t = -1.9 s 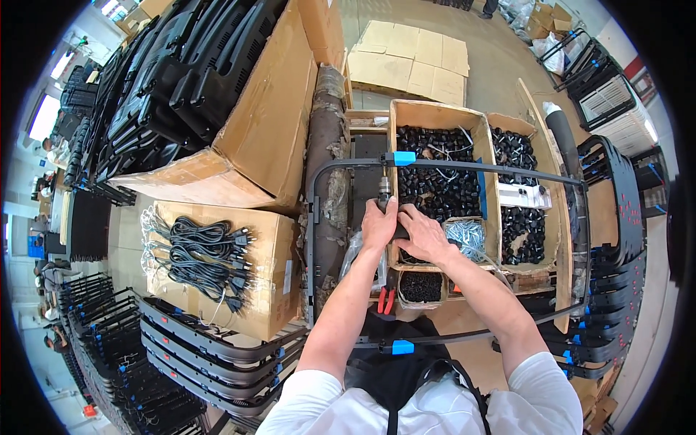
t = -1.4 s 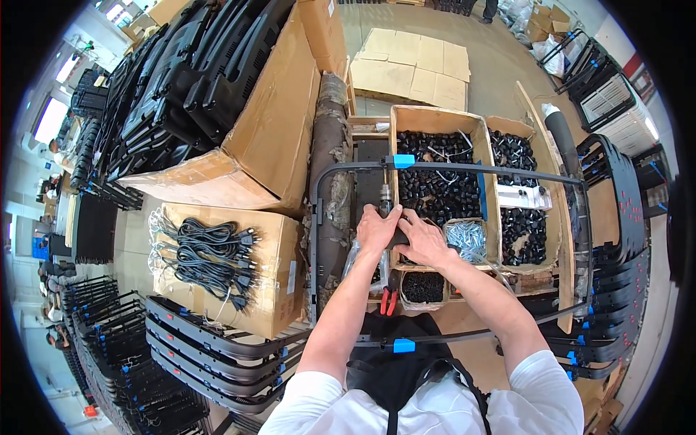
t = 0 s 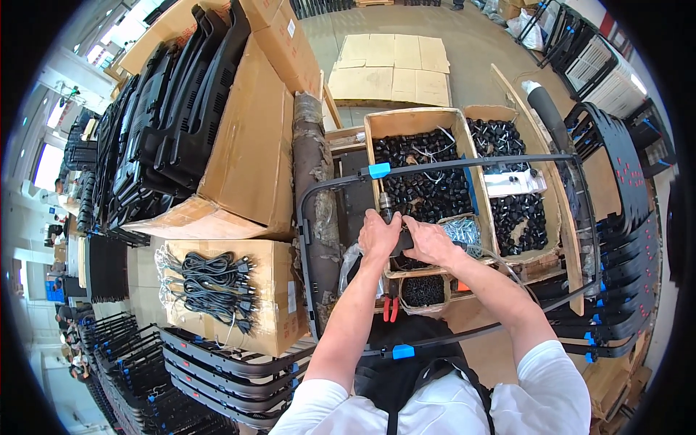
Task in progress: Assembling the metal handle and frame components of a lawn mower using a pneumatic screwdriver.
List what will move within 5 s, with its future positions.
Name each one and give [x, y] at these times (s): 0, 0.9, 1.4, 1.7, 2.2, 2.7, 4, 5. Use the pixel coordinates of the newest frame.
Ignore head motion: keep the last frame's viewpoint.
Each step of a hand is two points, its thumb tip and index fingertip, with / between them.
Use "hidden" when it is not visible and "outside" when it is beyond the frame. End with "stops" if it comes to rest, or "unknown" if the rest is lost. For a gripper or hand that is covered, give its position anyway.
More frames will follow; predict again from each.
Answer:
pneumatic drill with metal chuck: [389, 226] [390, 222] [390, 225] [392, 228] [425, 338] [398, 386] [392, 370] [392, 379]
left hand: [398, 214]/[376, 221] [397, 209]/[375, 213] [399, 214]/[377, 217] [400, 215]/[377, 218] [428, 320]/[423, 320] [396, 371]/[397, 370] [394, 354]/[389, 355] [391, 363]/[391, 363]
right hand: [407, 253]/[408, 219] [406, 247]/[400, 224] [407, 251]/[402, 229] [408, 254]/[404, 230] [439, 359]/[439, 336] [411, 398]/[410, 378] [404, 386]/[406, 360] [403, 392]/[401, 375]

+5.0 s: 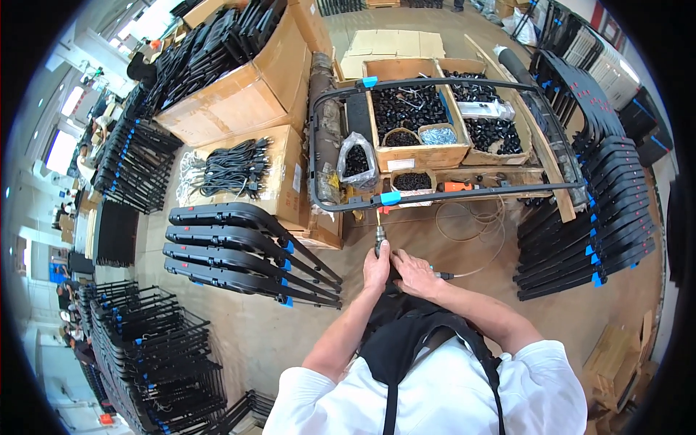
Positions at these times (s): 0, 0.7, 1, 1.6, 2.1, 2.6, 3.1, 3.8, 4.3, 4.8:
pneumatic drill with metal chuck: [385, 258] [393, 252] [393, 249] [394, 245] [396, 253] [417, 272] [526, 208] [524, 190] stops
black plastic knob: hidden hidden hidden hidden hidden hidden hidden [491, 148] [526, 85] [524, 86]
black plastic knob: hidden hidden hidden hidden hidden hidden hidden hidden [483, 161] [544, 152]
left hand: [384, 241]/[385, 253] [395, 236]/[393, 246] [397, 233]/[393, 244] [396, 229]/[392, 239] [397, 237]/[396, 248] [414, 256]/[409, 265] [489, 147]/[487, 148] [492, 148]/[489, 146] [527, 86]/[524, 82] [525, 86]/[524, 85]
right hand: [398, 283]/[394, 258] [407, 279]/[410, 250] [407, 276]/[412, 245] [407, 271]/[403, 243] [410, 275]/[405, 251] [432, 289]/[429, 269] [518, 227]/[528, 216] [537, 220]/[536, 224] [488, 161]/[488, 161] [544, 154]/[543, 150]

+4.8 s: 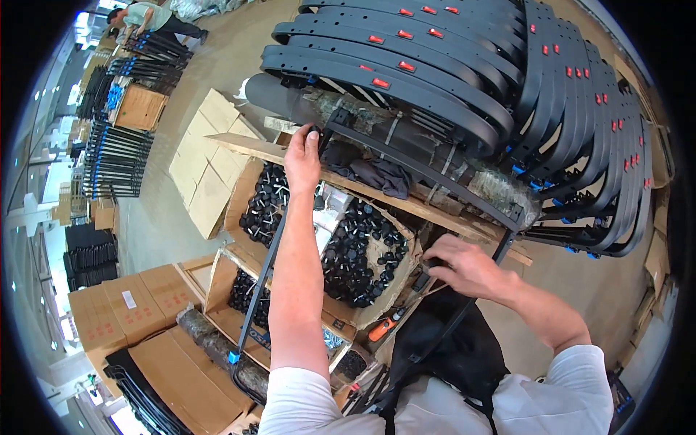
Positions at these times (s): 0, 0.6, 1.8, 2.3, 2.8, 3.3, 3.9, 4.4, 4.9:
black plastic knob: [432, 263] [528, 233] [517, 239] [523, 240] [519, 240] [516, 235] [522, 232] [523, 236] [532, 233]
left hand: [314, 133]/[311, 126] [318, 130]/[314, 114] [319, 130]/[322, 120] [316, 129]/[317, 118] [323, 127]/[325, 118] [322, 131]/[316, 111] [290, 129]/[268, 129] [339, 121]/[326, 135] [323, 126]/[316, 129]
right hand: [435, 274]/[428, 257] [529, 245]/[527, 227] [512, 246]/[527, 232] [523, 266]/[539, 251] [528, 251]/[531, 240] [514, 235]/[535, 234] [518, 225]/[534, 237] [514, 241]/[530, 226] [524, 227]/[542, 233]

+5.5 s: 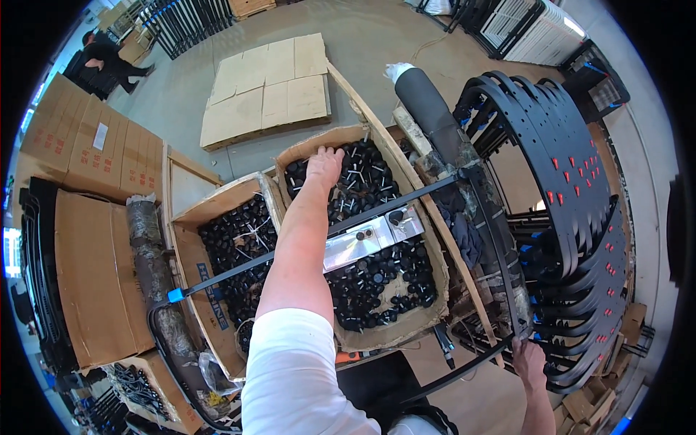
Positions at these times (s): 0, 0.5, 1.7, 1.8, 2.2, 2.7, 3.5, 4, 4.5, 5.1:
black knob with threaded bolt: hidden hidden [324, 173] [330, 172] [327, 325] [285, 381] [320, 413] [362, 416] [369, 413] [381, 408]
black knob with threaded bolt: hidden hidden [327, 178] [334, 178] [339, 327] [293, 233] [281, 223] [270, 213] [283, 219] [285, 220]
left hand: [333, 168]/[335, 155] [332, 168]/[329, 165] [336, 181]/[325, 181] [338, 175]/[326, 178] [339, 324]/[337, 319] [290, 386]/[292, 373] [325, 418]/[316, 404] [367, 421]/[364, 410] [373, 415]/[375, 403] [381, 412]/[387, 402]
right hand: [515, 345]/[521, 350] [512, 345]/[518, 343] [505, 330]/[510, 326] [500, 325]/[504, 314] [343, 343]/[335, 327] [302, 243]/[289, 230] [274, 231]/[288, 216] [264, 222]/[277, 206] [285, 232]/[287, 217] [274, 231]/[295, 214]

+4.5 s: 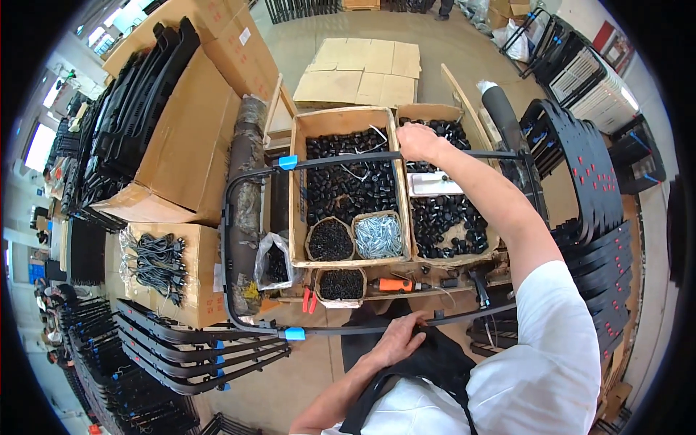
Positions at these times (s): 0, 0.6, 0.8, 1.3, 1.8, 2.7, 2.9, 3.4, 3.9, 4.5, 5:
black knob with threaded bolt: [419, 330] [427, 331] [425, 331] [437, 332] [435, 328] [440, 330] [438, 322] [427, 322] [448, 318] [455, 324] [439, 320]
black power cord: hidden hidden hidden hidden hidden hidden hidden [162, 288] [154, 282] [93, 306] [290, 320]
left hand: [422, 333]/[428, 318] [426, 336]/[434, 324] [426, 333]/[431, 320] [434, 333]/[439, 324] [430, 332]/[436, 324] [438, 322]/[443, 315] [436, 327]/[440, 308] [172, 288]/[167, 284] [147, 278]/[149, 276] [67, 292]/[76, 289] [288, 329]/[290, 324]
right hand: [403, 147]/[404, 141] [395, 144]/[410, 141] [398, 140]/[411, 138] [420, 151]/[422, 143] [421, 146]/[422, 143] [404, 146]/[405, 135] [404, 150]/[407, 139] [432, 323]/[434, 311] [437, 334]/[450, 318] [452, 328]/[454, 321] [450, 325]/[453, 320]

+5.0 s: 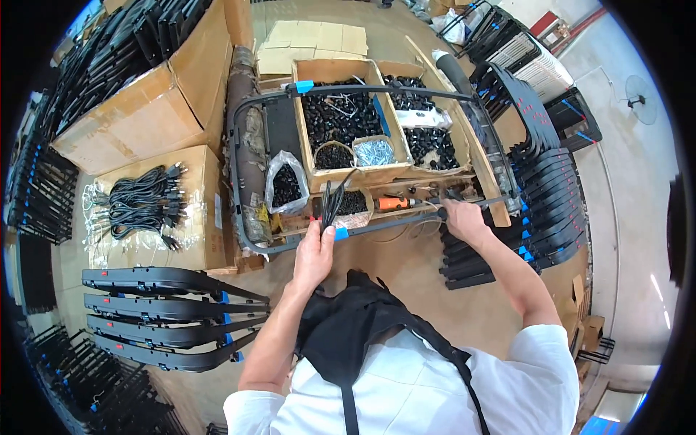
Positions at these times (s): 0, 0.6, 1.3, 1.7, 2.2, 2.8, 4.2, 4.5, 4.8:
black power cord: [327, 215] [326, 215] [341, 221] [345, 239] [347, 272] [388, 258] [318, 279] [308, 283] [295, 279]
left hand: [329, 224]/[324, 224] [330, 229]/[326, 230] [339, 226]/[346, 240] [341, 239]/[349, 256] [348, 290]/[357, 301] [342, 264]/[307, 244] [300, 268]/[301, 272] [295, 270]/[296, 272] [289, 267]/[289, 270]
right hand: [455, 214]/[456, 211] [448, 218]/[451, 211] [364, 160]/[354, 173] [372, 141]/[369, 143] [378, 132]/[372, 135] [383, 240]/[389, 261] [313, 262]/[313, 271] [303, 269]/[300, 264] [298, 277]/[299, 279]

